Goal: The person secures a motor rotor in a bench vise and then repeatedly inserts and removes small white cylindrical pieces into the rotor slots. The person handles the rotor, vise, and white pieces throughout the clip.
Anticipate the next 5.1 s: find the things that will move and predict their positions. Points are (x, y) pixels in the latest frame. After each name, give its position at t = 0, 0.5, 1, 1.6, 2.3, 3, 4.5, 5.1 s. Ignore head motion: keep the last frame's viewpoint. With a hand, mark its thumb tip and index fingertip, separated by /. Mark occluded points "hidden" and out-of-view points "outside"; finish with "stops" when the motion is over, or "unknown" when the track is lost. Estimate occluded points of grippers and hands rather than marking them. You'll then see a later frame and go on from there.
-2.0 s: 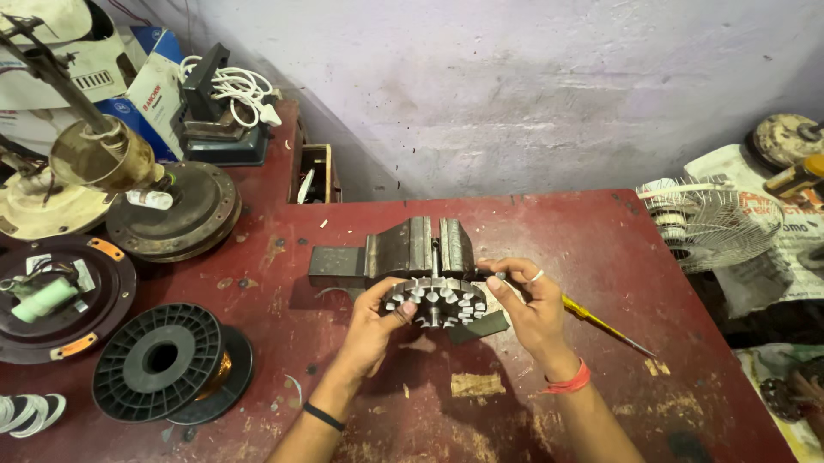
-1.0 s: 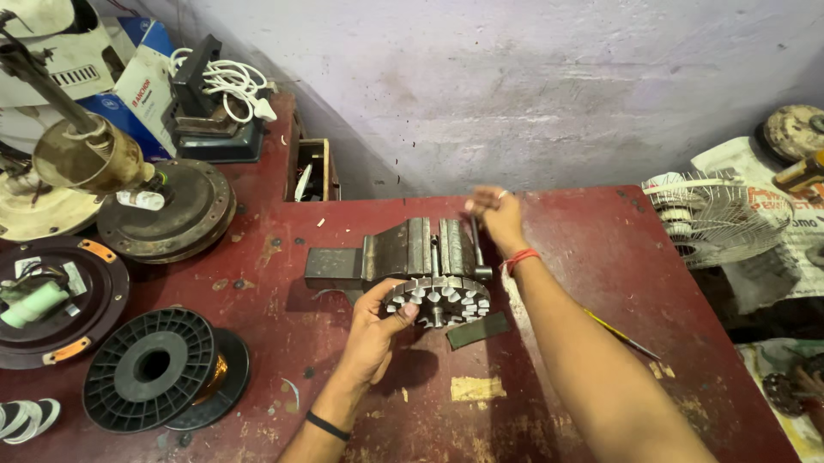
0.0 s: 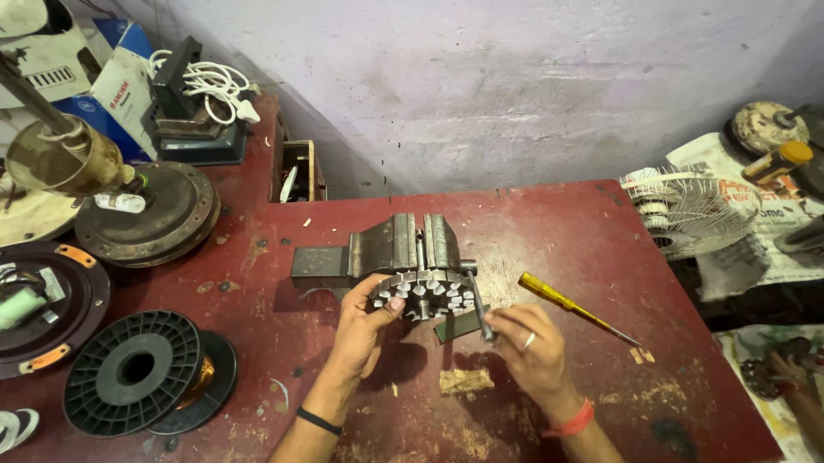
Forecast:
steel bench vise handle: (480, 306) (459, 239) (474, 322) (475, 246) (460, 238) (477, 321) (474, 241) (480, 248)
left hand: (404, 298)/(403, 283) (403, 300)/(401, 285) (403, 299)/(402, 285) (400, 295)/(398, 279) (399, 303)/(397, 290) (415, 305)/(396, 297) (373, 294)/(381, 271) (360, 226)/(354, 232)
right hand: (485, 325)/(483, 311) (454, 213)/(459, 199) (480, 267)/(480, 249) (478, 238)/(488, 216) (451, 207)/(456, 193) (490, 290)/(492, 259) (483, 239)/(447, 230) (484, 248)/(447, 235)

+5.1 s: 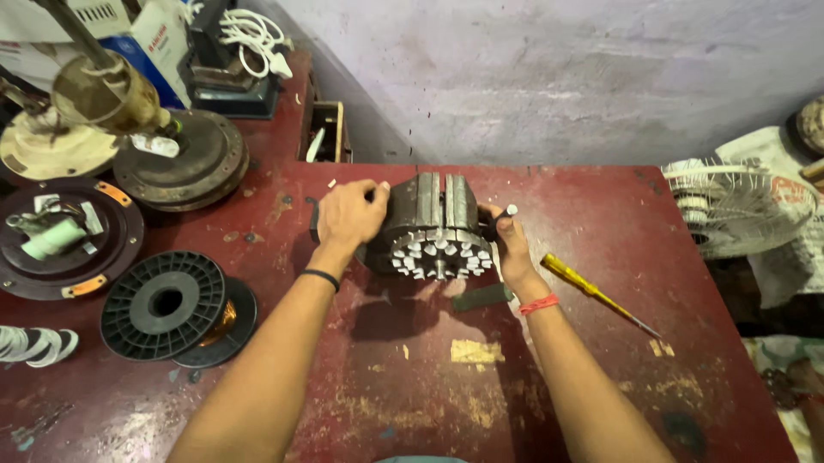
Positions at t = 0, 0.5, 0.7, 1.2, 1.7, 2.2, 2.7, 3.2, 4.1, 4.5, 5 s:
steel bench vise handle: (502, 219) (505, 216) (503, 217) (506, 217) (508, 202) (501, 202) (503, 199) (499, 188) (510, 186) (490, 192) (498, 211)
left hand: (385, 185)/(377, 191) (382, 183)/(380, 188) (382, 182)/(380, 187) (384, 180)/(380, 187) (384, 186)/(381, 194) (380, 188)/(379, 194) (383, 187)/(381, 192) (381, 187)/(381, 191) (381, 193)/(379, 193) (381, 190)/(377, 178) (373, 295)/(362, 251)
right hand: (507, 218)/(470, 204) (518, 215)/(476, 191) (521, 215)/(475, 189) (517, 215)/(475, 191) (519, 198)/(471, 193) (476, 178)/(461, 180) (480, 168)/(460, 182) (478, 163)/(467, 181) (486, 163)/(482, 179) (468, 173)/(462, 181) (523, 246)/(526, 230)

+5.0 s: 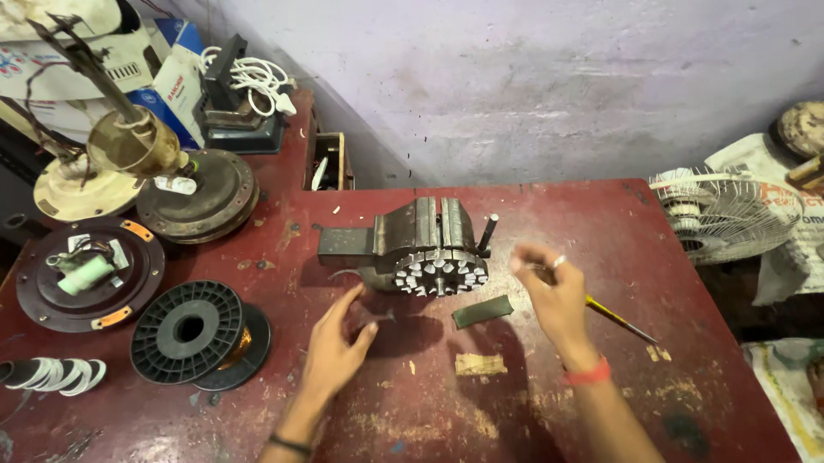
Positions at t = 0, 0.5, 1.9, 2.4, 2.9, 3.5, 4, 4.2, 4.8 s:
black spool of copper wire: (198, 334) (198, 334) (314, 294) (176, 350) (158, 369) (162, 376) stops
left hand: (373, 324)/(360, 282) (444, 278)/(438, 244) (306, 351)/(238, 276) (158, 407)/(118, 319) (179, 388)/(89, 362) (445, 348)/(451, 355) (435, 377)/(433, 393) (433, 325)/(431, 295) (400, 257)/(412, 270)
right hand: (516, 266)/(518, 250) (455, 276)/(458, 251) (424, 399)/(391, 396) (506, 319)/(504, 325) (529, 383)/(532, 384) (469, 355)/(471, 347) (517, 291)/(516, 290) (485, 310)/(484, 305) (556, 239)/(556, 240)

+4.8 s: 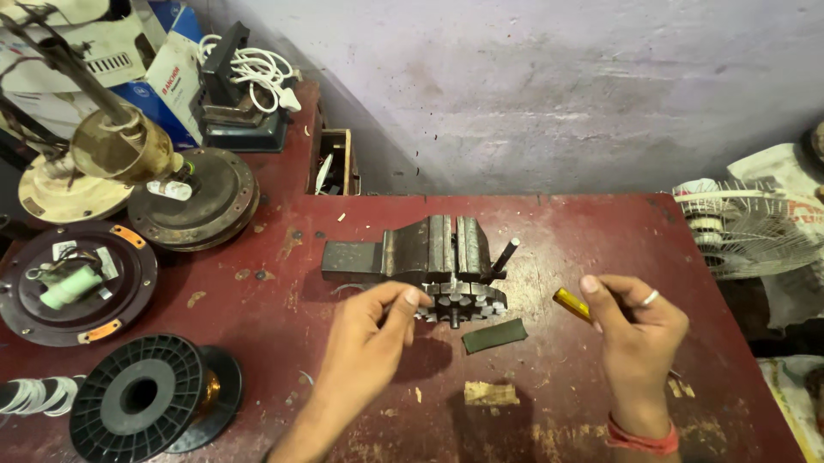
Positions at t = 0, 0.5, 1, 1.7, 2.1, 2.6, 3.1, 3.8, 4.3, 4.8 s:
left hand: (415, 295)/(426, 307) (431, 252)/(426, 253) (425, 245)/(423, 245) (425, 253)/(430, 248) (443, 227)/(442, 225) (427, 212)/(427, 217) (460, 266)/(462, 273) (444, 255)/(453, 251) (447, 213)/(456, 204) (441, 217)/(455, 230)
right hand: (589, 282)/(588, 283) (588, 251)/(583, 258) (525, 265)/(528, 262) (542, 259)/(544, 261) (481, 195)/(479, 183) (470, 226)/(469, 185) (464, 204)/(464, 196) (498, 277)/(494, 262) (478, 260)/(477, 256) (477, 246)/(479, 246)

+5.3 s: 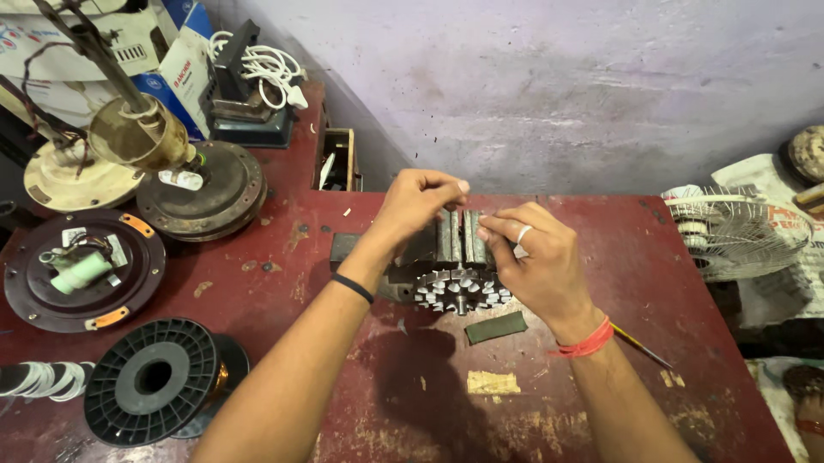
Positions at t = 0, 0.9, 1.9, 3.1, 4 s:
left hand: (459, 187)/(462, 193) (433, 202)/(439, 185) (440, 192)/(443, 186) (446, 190)/(451, 211) (450, 179)/(458, 202)
right hand: (483, 230)/(484, 221) (487, 206)/(483, 205) (471, 194)/(475, 197) (480, 224)/(476, 214) (462, 205)/(465, 196)

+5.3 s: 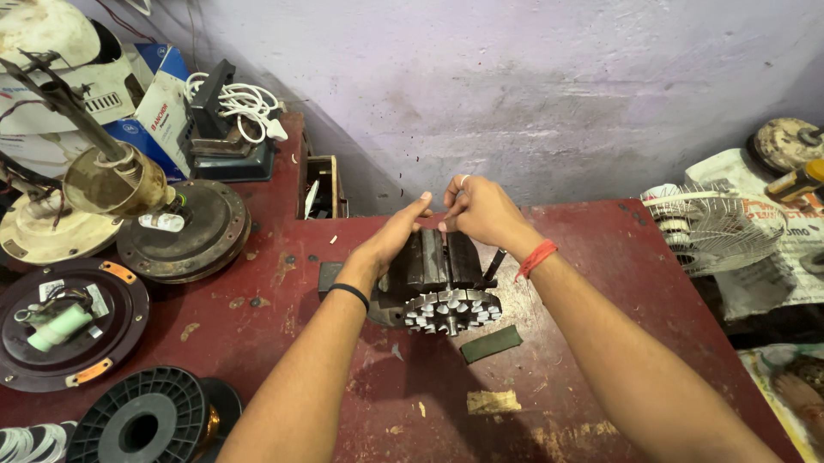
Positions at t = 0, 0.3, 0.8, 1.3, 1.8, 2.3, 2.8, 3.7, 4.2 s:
left hand: (428, 197)/(433, 216) (427, 195)/(432, 215) (427, 194)/(432, 215) (424, 193)/(427, 210) (438, 202)/(443, 228) (437, 224)/(448, 232) (442, 231)/(438, 237) (451, 263)/(441, 257) (436, 267)/(436, 264)
right hand: (445, 226)/(452, 210) (450, 229)/(461, 209) (450, 229)/(455, 213) (451, 227)/(449, 211) (445, 236)/(445, 226) (457, 243)/(460, 238) (452, 242)/(457, 235) (458, 253)/(452, 246) (457, 241)/(447, 219)

